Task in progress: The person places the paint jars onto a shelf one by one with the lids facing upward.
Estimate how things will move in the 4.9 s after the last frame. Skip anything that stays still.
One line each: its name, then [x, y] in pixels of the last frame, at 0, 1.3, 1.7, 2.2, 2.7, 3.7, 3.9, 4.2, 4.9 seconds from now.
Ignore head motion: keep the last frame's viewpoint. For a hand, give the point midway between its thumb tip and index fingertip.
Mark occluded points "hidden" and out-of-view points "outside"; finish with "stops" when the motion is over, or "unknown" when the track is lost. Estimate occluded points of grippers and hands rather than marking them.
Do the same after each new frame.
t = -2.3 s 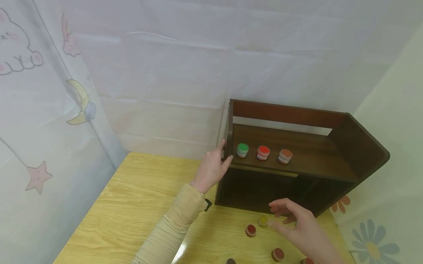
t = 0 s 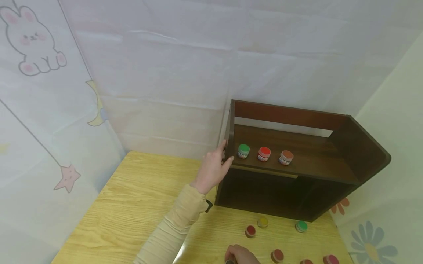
paint jar with dark brown lid: [230, 262] [230, 262] [233, 253] [242, 229] [255, 213] [269, 205] [270, 203] [273, 201] [290, 191]
right hand: outside outside [232, 259] [241, 229] [255, 214] [269, 203] [272, 201] [274, 201] [291, 189]

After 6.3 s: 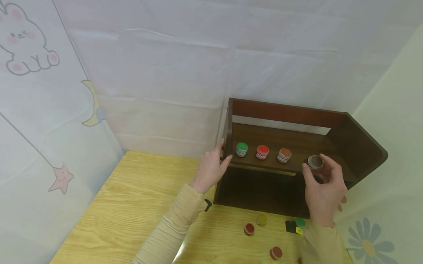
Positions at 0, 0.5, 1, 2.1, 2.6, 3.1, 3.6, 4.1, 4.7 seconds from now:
paint jar with dark brown lid: [315, 163] [309, 158] [306, 157] stops
right hand: [317, 161] [312, 156] [310, 156] [309, 156] [310, 155] [316, 153] [312, 158] [290, 173] [262, 192]

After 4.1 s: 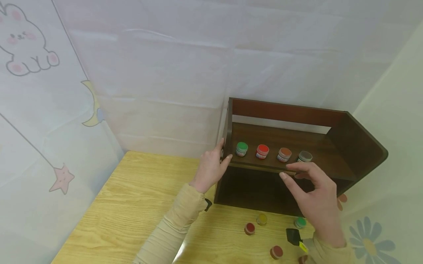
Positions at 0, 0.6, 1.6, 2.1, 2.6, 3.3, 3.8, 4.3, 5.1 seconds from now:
paint jar with dark red lid: [250, 228] [250, 228] [250, 228] [250, 228] [250, 228] [250, 227] [251, 227] [256, 216] [263, 203]
right hand: [290, 173] [263, 191] [255, 212] [251, 221] [251, 225] [250, 230] [251, 231] [255, 220] [261, 203]

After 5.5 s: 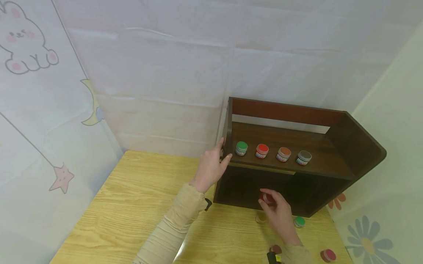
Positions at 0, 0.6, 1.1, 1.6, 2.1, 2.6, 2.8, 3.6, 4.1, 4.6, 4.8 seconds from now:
paint jar with dark red lid: [268, 199] [275, 193] [290, 189] [300, 189] [315, 182] [325, 172] [328, 168] [328, 162] [326, 160] stops
right hand: [265, 197] [279, 192] [291, 188] [300, 186] [320, 182] [329, 172] [333, 167] [332, 161] [329, 159] stops

